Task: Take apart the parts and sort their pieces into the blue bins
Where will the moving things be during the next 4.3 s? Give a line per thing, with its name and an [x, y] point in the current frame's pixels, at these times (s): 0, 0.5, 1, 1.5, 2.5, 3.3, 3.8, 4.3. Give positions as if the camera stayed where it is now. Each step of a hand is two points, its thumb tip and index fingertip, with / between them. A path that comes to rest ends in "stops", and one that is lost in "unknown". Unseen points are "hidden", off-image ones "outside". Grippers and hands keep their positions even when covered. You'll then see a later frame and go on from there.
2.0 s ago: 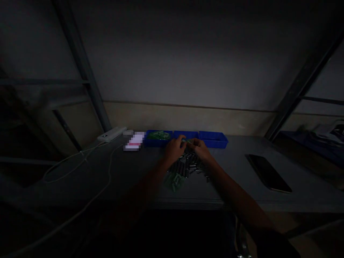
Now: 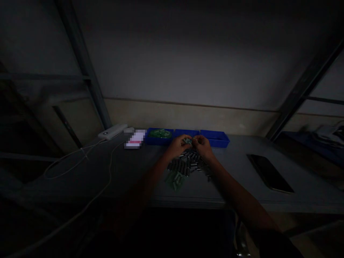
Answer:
small green plastic bag of parts: [188, 141] [189, 143] [186, 139] [190, 136] [190, 141] [153, 128] [160, 134] [166, 134]
left hand: [191, 146]/[192, 139] [188, 142]/[192, 139] [189, 144]/[188, 134] [183, 134]/[187, 144] [188, 141]/[190, 140] [155, 127]/[155, 125] [161, 134]/[159, 133] [169, 136]/[166, 131]
right hand: [193, 139]/[194, 140] [193, 138]/[194, 139] [190, 138]/[191, 143] [194, 138]/[191, 139] [194, 137]/[194, 138] [189, 142]/[189, 136] [183, 154]/[180, 149] [175, 187]/[167, 179]

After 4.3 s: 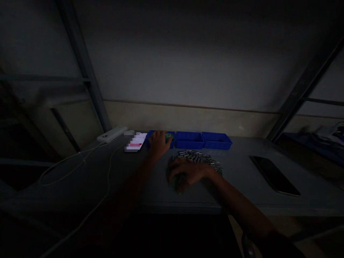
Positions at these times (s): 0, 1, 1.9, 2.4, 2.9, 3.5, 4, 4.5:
small green plastic bag of parts: [178, 180] [183, 143] [184, 144] [187, 141] [188, 143] stops
left hand: [171, 138]/[167, 133] [181, 139]/[180, 141] [177, 133]/[182, 145] [185, 143]/[184, 140] [187, 146]/[186, 141] [183, 139]/[184, 135] [185, 140]/[182, 131] [185, 140]/[186, 138]
right hand: [179, 192]/[171, 183] [186, 148]/[185, 149] [190, 143]/[189, 142] [191, 142]/[193, 141] [193, 144]/[194, 140] [195, 147]/[193, 148] [192, 141]/[194, 140] [196, 144]/[195, 146]

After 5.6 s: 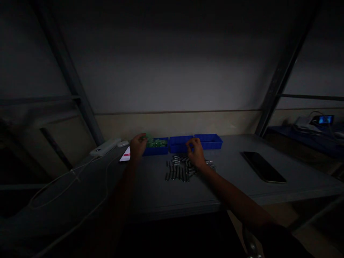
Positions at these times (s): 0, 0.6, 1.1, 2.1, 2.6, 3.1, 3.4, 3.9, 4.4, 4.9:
small green plastic bag of parts: [149, 138] [152, 143] [154, 143] hidden hidden hidden hidden hidden hidden hidden
left hand: [147, 139]/[146, 134] [146, 147]/[151, 142] [148, 145]/[150, 141] [172, 145]/[173, 144] [164, 149]/[158, 140] [168, 150]/[166, 145] [167, 145]/[165, 141] [168, 151]/[166, 146] [170, 152]/[170, 146] [173, 157]/[174, 157]
right hand: [189, 146]/[186, 145] [187, 148]/[185, 147] [196, 147]/[194, 147] [189, 148]/[189, 144] [197, 146]/[193, 142] [193, 147]/[191, 144] [188, 147]/[190, 144] [189, 147]/[191, 144] [192, 146]/[194, 145] [196, 143]/[199, 133]

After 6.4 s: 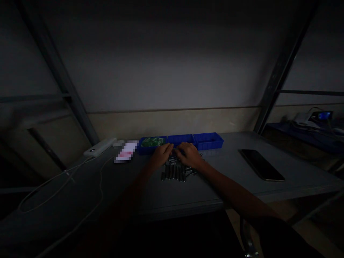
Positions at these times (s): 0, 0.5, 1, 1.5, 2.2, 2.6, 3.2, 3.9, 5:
small metal bolt with sleeve: [174, 149] [175, 147] [176, 149] [176, 151] [176, 148] [176, 149] [176, 147] [188, 143] hidden
left hand: [173, 145]/[173, 152] [174, 146]/[174, 151] [175, 149]/[176, 149] [175, 151]/[178, 150] [174, 147]/[174, 149] [175, 148]/[175, 150] [175, 148]/[176, 147] [169, 154]/[170, 157] [170, 161]/[170, 161]
right hand: [176, 151]/[177, 152] [176, 149]/[177, 152] [176, 154]/[178, 155] [178, 155]/[178, 156] [176, 151]/[177, 151] [175, 152]/[176, 149] [177, 148]/[177, 151] [187, 142]/[187, 143] [194, 140]/[195, 138]

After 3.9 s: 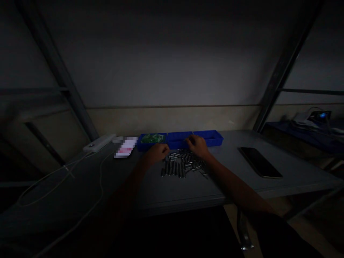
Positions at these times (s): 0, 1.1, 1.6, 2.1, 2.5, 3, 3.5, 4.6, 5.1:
small metal bolt with sleeve: hidden [172, 154] [169, 148] [175, 147] [176, 145] [175, 146] [177, 144] [178, 143] [177, 145]
left hand: [169, 150]/[169, 154] [169, 158]/[170, 158] [169, 146]/[167, 151] [173, 143]/[172, 151] [176, 148]/[177, 144] [174, 144]/[173, 150] [176, 146]/[177, 149] stops
right hand: [186, 139]/[187, 140] [194, 137]/[194, 136] [189, 138]/[189, 138] [175, 151]/[175, 147] [178, 144]/[178, 148] [176, 147]/[176, 147] [177, 145]/[179, 149] [178, 143]/[179, 148] [177, 146]/[178, 149]

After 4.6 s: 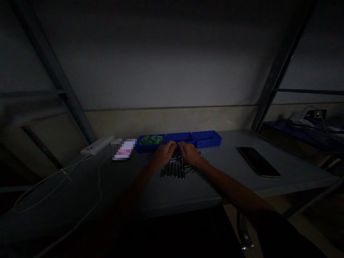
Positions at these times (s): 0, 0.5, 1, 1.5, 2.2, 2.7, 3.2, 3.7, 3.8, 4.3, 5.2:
small metal bolt with sleeve: [177, 144] [176, 147] [174, 145] [175, 147] [177, 148] [193, 137] hidden hidden hidden hidden hidden
small metal bolt with sleeve: hidden hidden hidden hidden hidden [171, 153] [176, 147] stops
left hand: [176, 145]/[177, 149] [174, 146]/[175, 151] [174, 141]/[172, 154] [173, 144]/[171, 156] [178, 149]/[175, 152] [170, 155]/[171, 154] [175, 149]/[175, 149] [175, 143]/[176, 151] [174, 142]/[175, 154] [175, 147]/[176, 153] [175, 148]/[176, 146]
right hand: [177, 144]/[178, 149] [176, 148]/[177, 150] [175, 149]/[176, 147] [175, 149]/[176, 152] [177, 142]/[180, 156] [191, 137]/[194, 138] [178, 143]/[179, 150] [177, 145]/[178, 149] [177, 146]/[179, 149] [177, 142]/[178, 153] [176, 144]/[179, 152]

